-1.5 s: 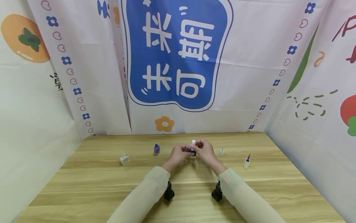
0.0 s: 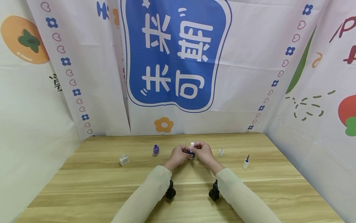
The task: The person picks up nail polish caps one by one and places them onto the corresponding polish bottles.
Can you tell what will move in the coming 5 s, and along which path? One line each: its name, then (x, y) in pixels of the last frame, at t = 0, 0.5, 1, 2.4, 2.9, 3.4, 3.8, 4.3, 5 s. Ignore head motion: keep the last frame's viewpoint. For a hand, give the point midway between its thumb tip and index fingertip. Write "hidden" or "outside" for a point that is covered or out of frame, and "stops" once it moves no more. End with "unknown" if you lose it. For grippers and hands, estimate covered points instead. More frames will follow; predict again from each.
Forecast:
left hand: (186, 153) (186, 154) (186, 151) (163, 138) (152, 136) (148, 137) (148, 140) (151, 146) (154, 148)
right hand: (186, 147) (186, 147) (188, 144) (208, 136) (224, 135) (241, 140) (247, 145) (246, 156) (241, 164)

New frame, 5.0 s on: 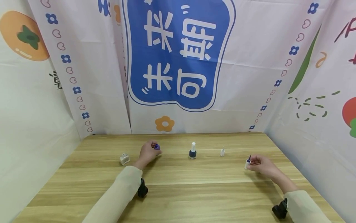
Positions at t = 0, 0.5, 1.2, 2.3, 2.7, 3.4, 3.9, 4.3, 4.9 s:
purple nail polish bottle: (157, 148) (157, 148) (157, 148) (158, 145) (160, 146) (164, 151) (169, 155) (172, 160) (173, 164)
white cap with purple brush: (248, 164) (248, 163) (248, 163) (243, 156) (236, 153) (226, 153) (219, 150) (211, 150) (202, 152)
left hand: (155, 148) (154, 149) (155, 149) (156, 146) (157, 147) (161, 151) (166, 156) (168, 161) (170, 165)
right hand: (242, 164) (242, 166) (242, 166) (236, 159) (229, 156) (220, 155) (213, 154) (205, 153) (196, 155)

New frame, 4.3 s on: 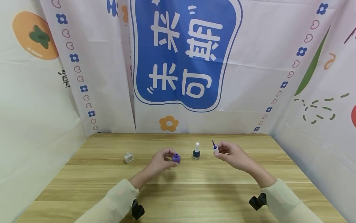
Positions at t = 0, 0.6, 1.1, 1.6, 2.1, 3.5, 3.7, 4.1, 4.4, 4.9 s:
purple nail polish bottle: (176, 159) (177, 163) (179, 165) (179, 167) (179, 167) (182, 169) stops
white cap with purple brush: (216, 150) (206, 152) (200, 155) (197, 158) (197, 158) (190, 159) (189, 160) (187, 160) stops
left hand: (172, 160) (174, 165) (175, 166) (176, 168) (176, 168) (179, 170) stops
right hand: (210, 153) (200, 155) (194, 157) (192, 160) (191, 161) (183, 162) (182, 162) (180, 163) stops

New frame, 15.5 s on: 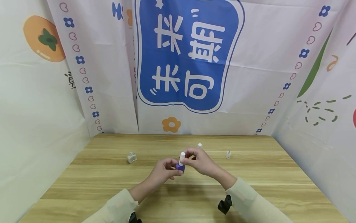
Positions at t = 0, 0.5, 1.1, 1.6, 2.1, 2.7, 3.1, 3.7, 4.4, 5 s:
purple nail polish bottle: (180, 167) (179, 166) (177, 161) (174, 158) (172, 154) (170, 153) (170, 153) (168, 155) stops
white cap with purple brush: (182, 158) (181, 156) (178, 152) (175, 149) (173, 147) (172, 147) (171, 146) (168, 148) stops
left hand: (177, 168) (176, 166) (174, 160) (172, 157) (169, 154) (167, 153) (166, 154) (164, 154) stops
right hand: (176, 160) (175, 157) (173, 153) (170, 150) (168, 148) (167, 147) (166, 147) (164, 148) stops

